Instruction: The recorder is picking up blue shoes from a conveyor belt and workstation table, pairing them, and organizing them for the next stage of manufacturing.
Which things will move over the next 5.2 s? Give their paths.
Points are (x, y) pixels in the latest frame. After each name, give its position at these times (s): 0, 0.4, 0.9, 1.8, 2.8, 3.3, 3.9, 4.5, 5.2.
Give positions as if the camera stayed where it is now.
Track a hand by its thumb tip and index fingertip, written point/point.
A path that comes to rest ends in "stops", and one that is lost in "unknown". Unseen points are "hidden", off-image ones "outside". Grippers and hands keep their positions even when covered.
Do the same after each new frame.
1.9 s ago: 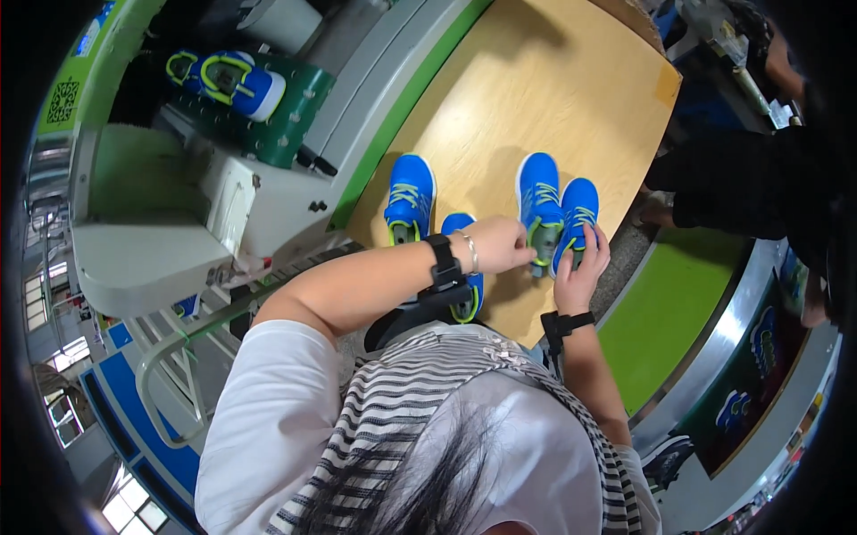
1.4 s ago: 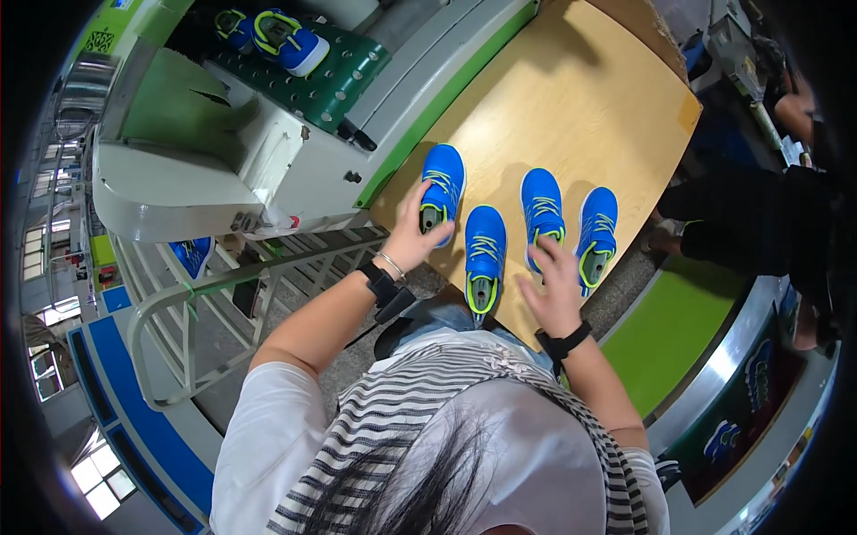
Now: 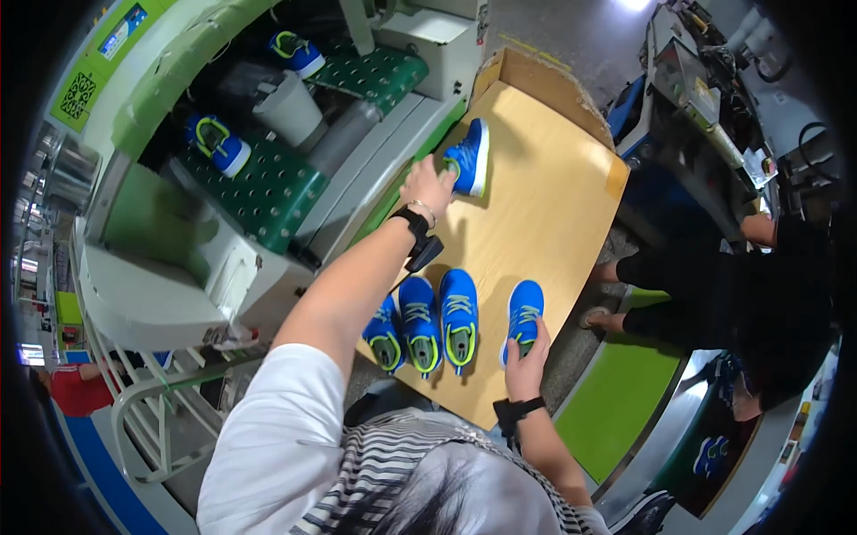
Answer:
blue sneaker with lime trim: (467, 158) (502, 160) (421, 198) (491, 320) stops
blue sneaker with lime trim: hidden hidden hidden hidden (436, 242) (428, 227) (443, 231) (392, 236) (392, 236)
left hand: (456, 181)/(430, 160) (502, 171)/(480, 135) (417, 200)/(407, 172) (455, 341)/(480, 306) (466, 355)/(487, 325) (427, 219)/(417, 204) (439, 224)/(437, 193) (434, 312)/(452, 284) (437, 343)/(460, 314)
right hand: (512, 344)/(538, 320) (501, 344)/(529, 321) (483, 328)/(510, 304) (512, 341)/(543, 315) (507, 348)/(538, 322) (507, 347)/(534, 328) (501, 341)/(540, 319) stops

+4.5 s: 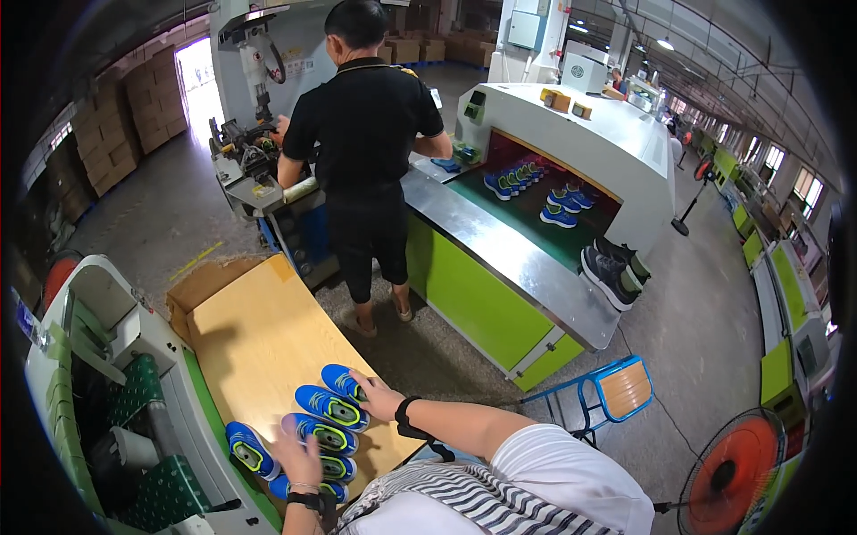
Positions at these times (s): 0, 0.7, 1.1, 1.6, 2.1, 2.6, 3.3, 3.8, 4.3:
blue sneaker with lime trim: (347, 384) (348, 384) (348, 384) (346, 382) (344, 391) (343, 388) (346, 385) (336, 380) (125, 398)
blue sneaker with lime trim: hidden (225, 394) (225, 394) (225, 394) (225, 394) (225, 394) (233, 371) (236, 387) (158, 488)
left hand: (315, 447)/(296, 425) (342, 455)/(322, 429) (341, 455)/(321, 428) (342, 453)/(322, 427) (344, 459)/(324, 433) (322, 436)/(302, 420) (250, 374)/(237, 388) (234, 385)/(223, 391) (161, 465)/(151, 500)
right hand: (362, 405)/(350, 370) (363, 406)/(353, 371) (363, 406)/(352, 370) (364, 403)/(353, 368) (365, 410)/(353, 378) (377, 399)/(364, 364) (382, 402)/(369, 368) (370, 384)/(362, 347) (149, 385)/(119, 364)

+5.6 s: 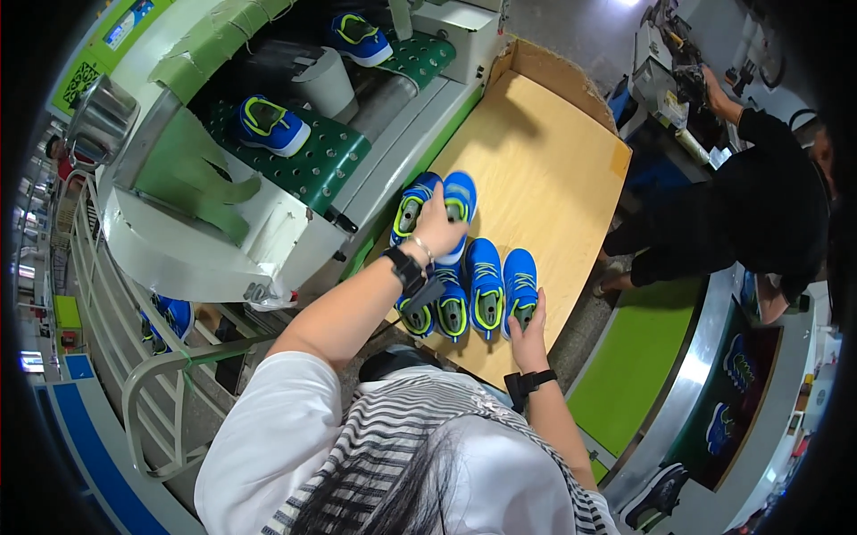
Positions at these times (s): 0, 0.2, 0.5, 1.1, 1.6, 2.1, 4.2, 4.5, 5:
blue sneaker with lime trim: (457, 211) (458, 225) stops
blue sneaker with lime trim: hidden hidden hidden (487, 123) (531, 141) (528, 173) (560, 306) stops
blue sneaker with lime trim: hidden hidden hidden hidden hidden hidden (541, 125) (541, 125) (530, 155)
left hand: (461, 228)/(437, 186) (463, 258)/(444, 214) (473, 306)/(481, 269) (477, 301)/(486, 259) (515, 146)/(500, 114) (524, 171)/(513, 148) (508, 325)/(536, 301) (515, 312)/(529, 282) (539, 169)/(506, 133)
right hand: (512, 320)/(542, 290) (512, 320)/(542, 290) (513, 320)/(543, 291) (514, 323)/(544, 294) (512, 322)/(541, 296) (496, 311)/(527, 289) (537, 317)/(569, 300) (534, 315)/(565, 296) (529, 334)/(567, 318)

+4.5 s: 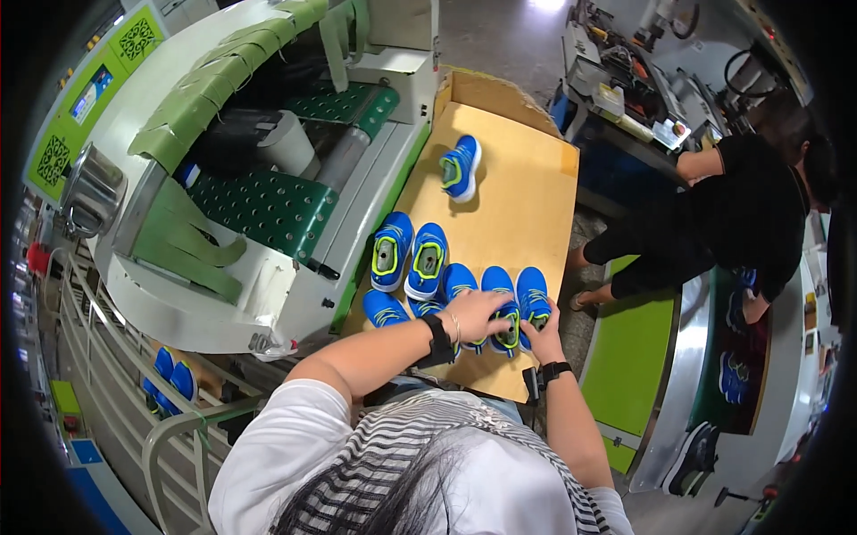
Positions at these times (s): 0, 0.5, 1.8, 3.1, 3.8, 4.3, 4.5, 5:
blue sneaker with lime trim: (533, 301) (538, 303) (280, 101) (280, 101) (280, 101) (280, 101) (280, 101) hidden
blue sneaker with lime trim: (461, 169) (482, 175) (222, 198) (222, 198) (222, 198) (222, 198) (222, 198) hidden
blue sneaker with lime trim: hidden hidden hidden (438, 177) (544, 273) (528, 310) stops
left hand: (502, 322)/(508, 291) (495, 186)/(458, 160) (463, 331)/(464, 298) (476, 223)/(459, 192) (552, 291)/(542, 265) (444, 398)/(437, 383) (434, 440)/(425, 427) (380, 494)/(376, 492)
right hand: (522, 323)/(547, 297) (521, 341)/(554, 316) (510, 317)/(518, 286) (497, 332)/(519, 300) (565, 280)/(569, 267) (525, 302)/(530, 277) (526, 295)/(533, 272) (515, 381)/(523, 362)

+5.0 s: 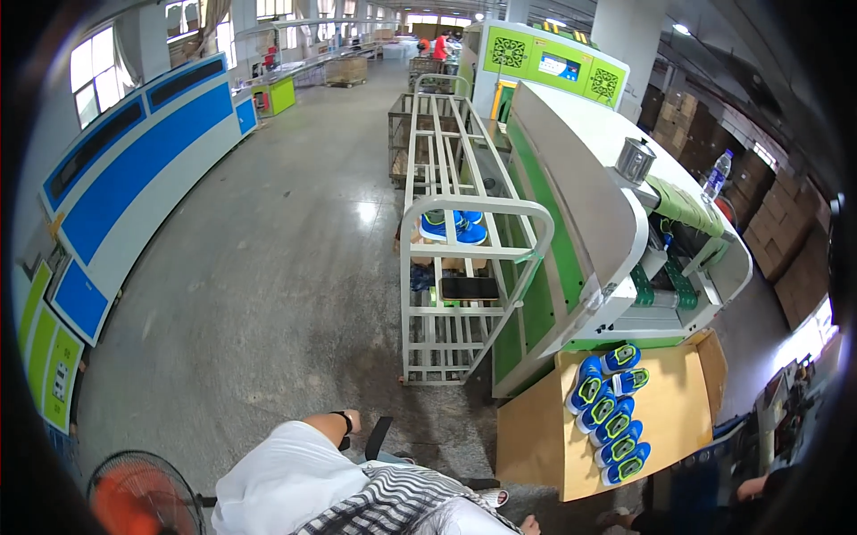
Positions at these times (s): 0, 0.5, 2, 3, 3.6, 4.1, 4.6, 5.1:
left hand: (357, 429)/(354, 426) (401, 437)/(398, 430) (384, 415)/(388, 408) (386, 406)/(393, 398) (436, 411)/(434, 401) (439, 450)/(433, 442) (415, 505)/(410, 500) (415, 521)/(414, 515)
right hand: (547, 501)/(561, 500) (509, 526)/(526, 526) (503, 511)/(519, 502) outside (532, 527)/(543, 520) (566, 529)/(568, 524) (659, 482)/(661, 479) (650, 444)/(647, 434)

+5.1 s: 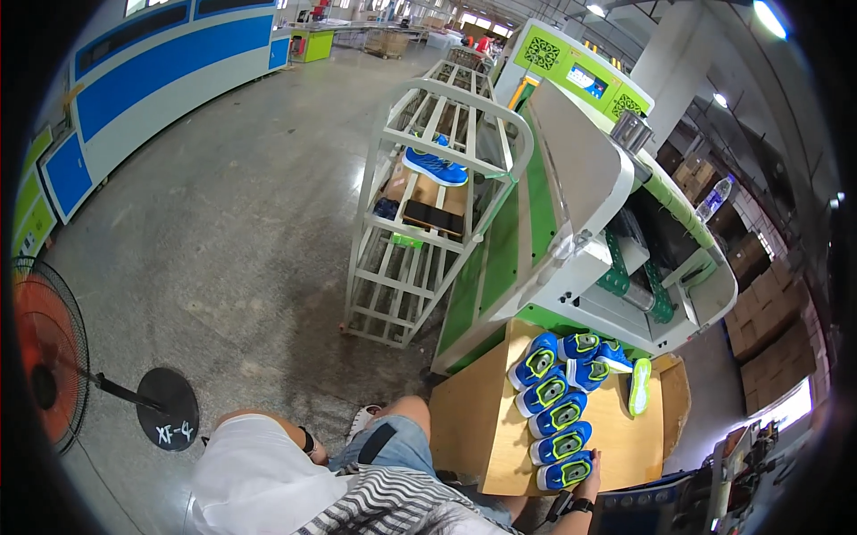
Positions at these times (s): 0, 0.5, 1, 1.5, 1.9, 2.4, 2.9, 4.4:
left hand: (315, 479)/(316, 473) (305, 476)/(306, 472) (297, 484)/(301, 482) (323, 466)/(325, 464) (344, 459)/(344, 459) (337, 446)/(337, 444) (507, 413)/(516, 406) (538, 119)/(515, 118)
right hand: (597, 459)/(595, 448) (598, 455)/(594, 447) (599, 457)/(592, 449) (599, 473)/(587, 470) (610, 466)/(603, 465) (594, 472)/(592, 468) (595, 453)/(593, 447) (589, 463)/(590, 457)

